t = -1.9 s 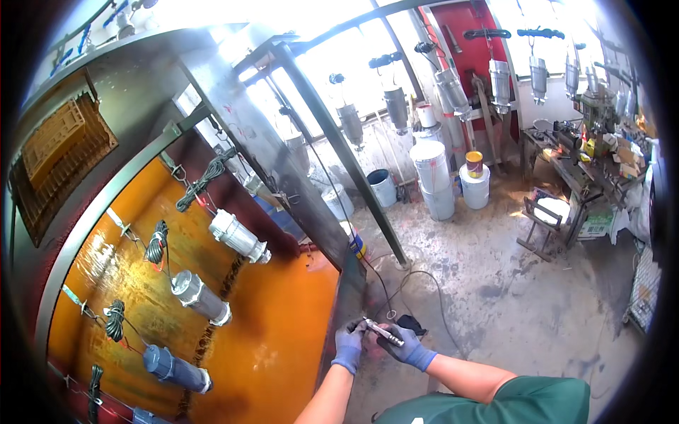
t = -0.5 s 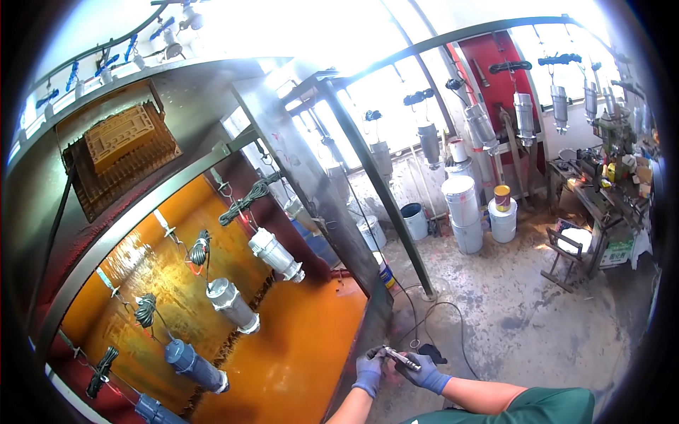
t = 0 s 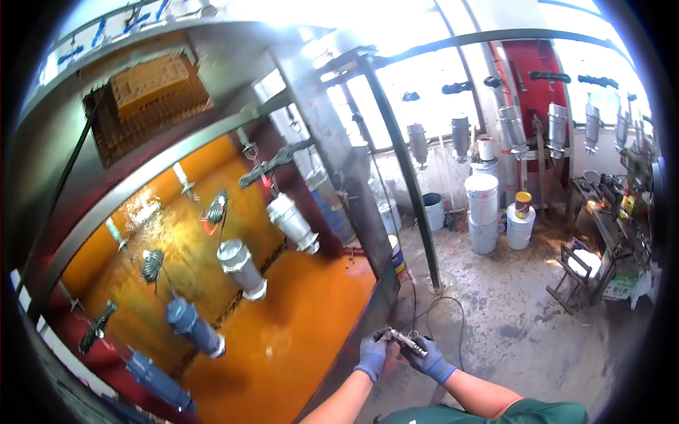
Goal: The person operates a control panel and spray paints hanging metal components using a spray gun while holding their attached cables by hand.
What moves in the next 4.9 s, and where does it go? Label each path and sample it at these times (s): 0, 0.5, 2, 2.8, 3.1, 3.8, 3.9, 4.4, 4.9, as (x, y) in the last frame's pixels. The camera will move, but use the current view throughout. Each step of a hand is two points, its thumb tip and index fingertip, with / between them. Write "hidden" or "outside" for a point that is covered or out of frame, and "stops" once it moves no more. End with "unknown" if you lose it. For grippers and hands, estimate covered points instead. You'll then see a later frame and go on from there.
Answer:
metal spray gun: (403, 340) (410, 339) (380, 348) (380, 346) (380, 347) (381, 347) (381, 347) (379, 347) (385, 347)
left hand: (390, 333)/(391, 331) (394, 330)/(397, 329) (368, 342)/(369, 340) unknown
right hand: (401, 352)/(406, 342) (404, 346)/(406, 341) (378, 359)/(382, 351) stops

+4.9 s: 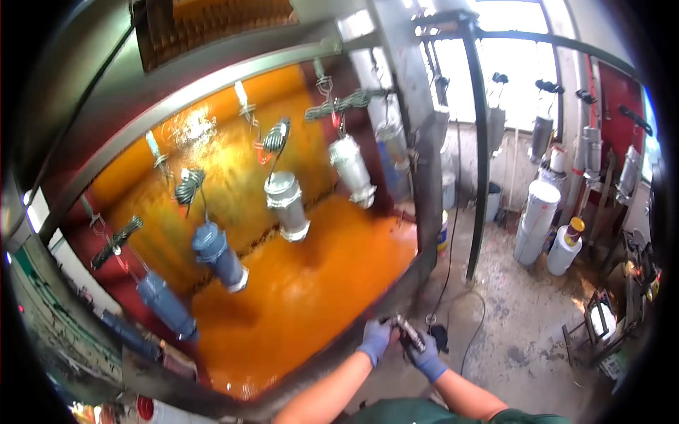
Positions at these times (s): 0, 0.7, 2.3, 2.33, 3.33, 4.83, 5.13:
metal spray gun: (408, 331) (387, 329) (324, 290) (325, 285) (365, 264) hidden hidden
left hand: (393, 321)/(396, 319) (369, 318)/(372, 317) (273, 324)/(270, 325) (270, 331)/(267, 332) outside outside outside
right hand: (401, 341)/(407, 335) (380, 337)/(385, 334) (307, 306)/(302, 299) (309, 303)/(304, 296) (352, 261)/(351, 261) (336, 276)/(331, 264) (335, 278)/(328, 267)

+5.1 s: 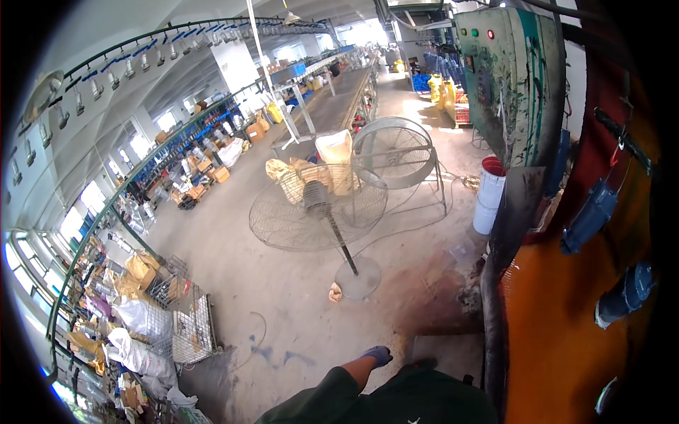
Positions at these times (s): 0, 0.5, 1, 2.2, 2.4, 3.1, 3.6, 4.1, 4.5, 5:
metal spray gun: hidden hidden outside outside outside outside outside outside outside (515, 419)
left hand: (392, 357)/(387, 357) (393, 359)/(383, 364) (372, 352)/(376, 346) (423, 300)/(419, 300) (424, 301)/(418, 302) (427, 309)/(425, 308) stops
right hand: outside/(553, 423) outside outside outside outside outside outside outside outside (515, 411)/(518, 413)

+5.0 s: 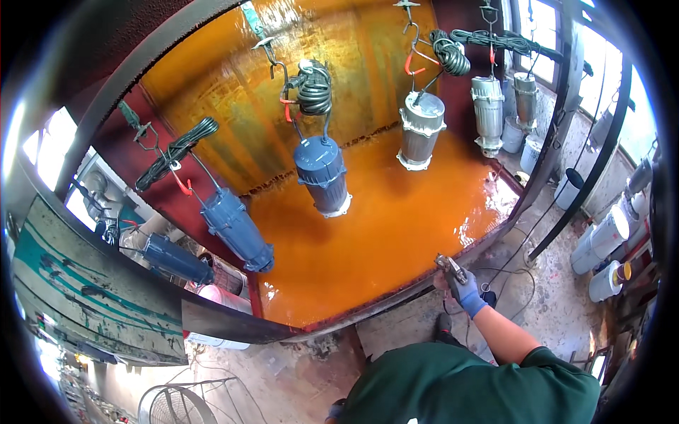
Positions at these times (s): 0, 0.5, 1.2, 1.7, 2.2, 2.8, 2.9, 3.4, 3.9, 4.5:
metal spray gun: (451, 269) (450, 274) (452, 274) (456, 272) (456, 269) (459, 271) (458, 270) (457, 271) (460, 270) (464, 263)
left hand: (352, 397)/(350, 394) (354, 398)/(352, 396) (357, 399)/(355, 397) (360, 398)/(357, 395) (360, 398)/(356, 395) (358, 396)/(354, 393) (358, 396)/(353, 393) (357, 399)/(351, 395) (355, 403)/(347, 401) (365, 392)/(364, 395)
right hand: (444, 275)/(444, 270) (445, 277)/(445, 275) (447, 276)/(445, 278) (449, 276)/(448, 279) (450, 276)/(449, 273) (452, 280)/(453, 274) (451, 280)/(452, 276) (452, 278)/(452, 276) (453, 274)/(451, 273) (462, 263)/(452, 257)

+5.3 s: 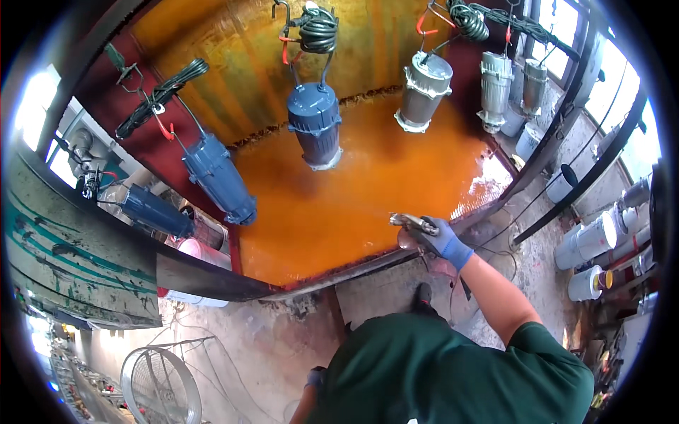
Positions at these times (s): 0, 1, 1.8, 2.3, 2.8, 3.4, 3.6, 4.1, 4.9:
metal spray gun: (414, 225) (440, 212) (491, 210) (503, 180) (493, 176) (498, 164) (509, 154) (511, 159) (503, 165)
silver metal pump: (423, 92) (423, 92) (423, 92) (441, 86) (431, 86) (441, 88) (442, 89) (448, 88) (427, 92)
bundled black cable: (468, 20) (468, 20) (468, 20) (477, 19) (446, 15) (475, 17) (462, 14) (447, 15) (415, 3)
left hand: (329, 366)/(328, 367) (329, 366)/(328, 367) (371, 191)/(372, 182) (483, 37)/(493, 21) (443, 30)/(443, 11) (496, 26)/(491, 9) (478, 27)/(476, 12) (471, 18)/(472, 1) (411, 8)/outside
right hand: (413, 228)/(413, 223) (434, 220)/(437, 218) (490, 214)/(487, 209) (496, 188)/(495, 189) (497, 179)/(496, 179) (504, 165)/(502, 167) (509, 161)/(507, 164) (513, 162)/(510, 162) (506, 167)/(505, 167)

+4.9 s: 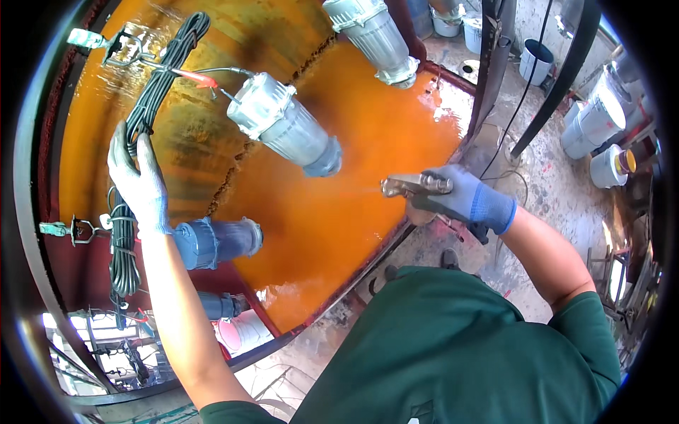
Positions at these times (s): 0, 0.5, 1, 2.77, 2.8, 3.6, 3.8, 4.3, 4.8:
metal spray gun: (415, 187) (423, 169) (407, 182) (460, 146) (452, 163) (445, 187) (443, 213) (465, 174) (446, 210)
silver metal pump: (284, 125) (281, 130) (267, 129) (292, 114) (291, 114) (290, 117) (293, 115) (289, 115) (286, 117)
bundled black cable: (161, 78) (234, 9) (216, 37) (158, 117) stops
left hand: (141, 135)/(123, 122) (229, 1)/outside (192, 26)/(202, 16) (140, 117)/(150, 102) (139, 119)/(151, 104) (136, 126)/(148, 112) stops
right hand: (419, 192)/(422, 184) (418, 200)/(424, 195) (405, 206)/(412, 198) (455, 164)/(456, 153) (453, 177)/(452, 164) (447, 214)/(448, 197) (449, 220)/(449, 200) (458, 203)/(457, 190) (454, 220)/(453, 205)

